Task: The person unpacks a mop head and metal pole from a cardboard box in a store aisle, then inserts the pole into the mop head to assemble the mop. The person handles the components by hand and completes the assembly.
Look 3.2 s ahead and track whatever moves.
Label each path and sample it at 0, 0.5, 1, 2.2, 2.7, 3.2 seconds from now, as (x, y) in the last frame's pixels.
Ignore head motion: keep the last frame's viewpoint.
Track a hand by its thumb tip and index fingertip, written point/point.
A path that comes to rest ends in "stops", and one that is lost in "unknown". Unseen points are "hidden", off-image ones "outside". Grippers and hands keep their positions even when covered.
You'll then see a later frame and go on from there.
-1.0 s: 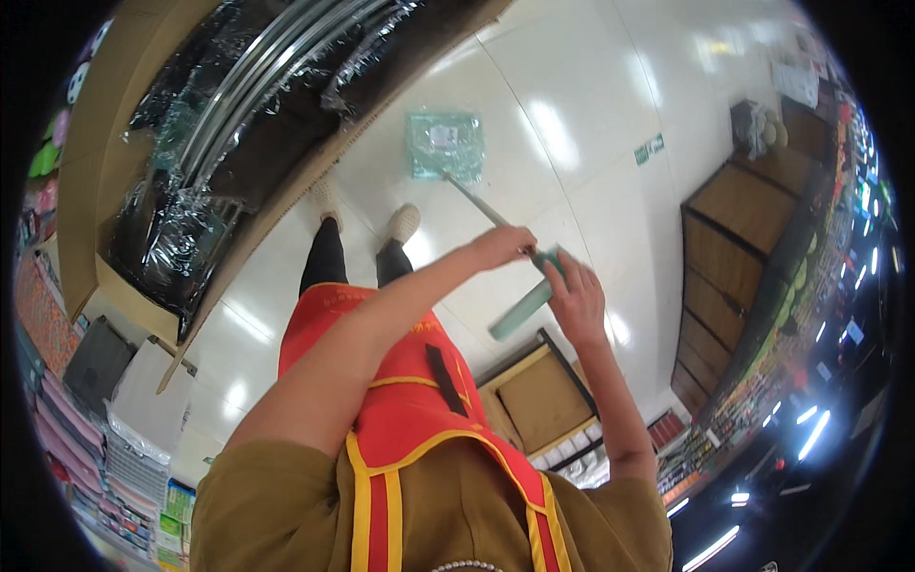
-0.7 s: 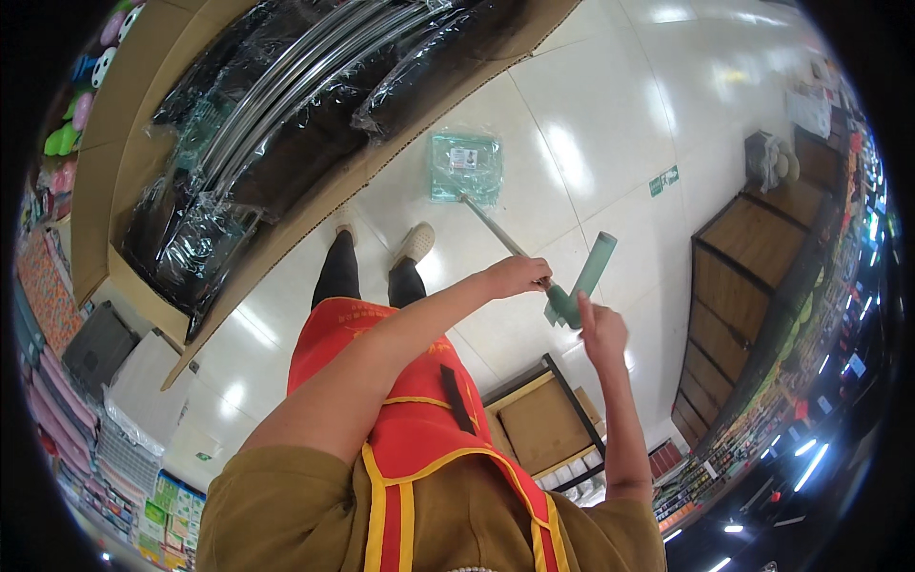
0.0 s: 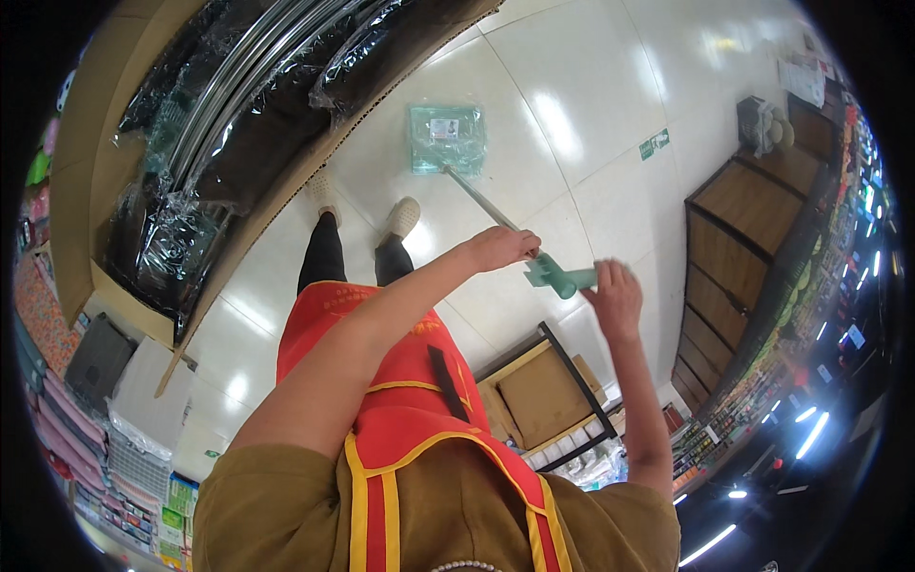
metal pole: (489, 209) (498, 192) (494, 186) (516, 171) (500, 180) (498, 181)
green plastic handle grip: (570, 280) (544, 280) (540, 301) (567, 248) (535, 273) (591, 250)
green mop head in plastic wrap: (446, 139) (490, 124) (482, 91) (464, 101) (463, 97) (456, 116)
left hand: (530, 257)/(532, 249) (523, 247)/(523, 240) (516, 267)/(514, 263) (568, 228)/(561, 225) (545, 260)/(541, 250) (561, 237)/(552, 233)
right hand: (586, 289)/(598, 267) (538, 303)/(555, 295) (542, 317)/(556, 300) (543, 261)/(532, 253) (507, 294)/(506, 271) (639, 214)/(628, 223)

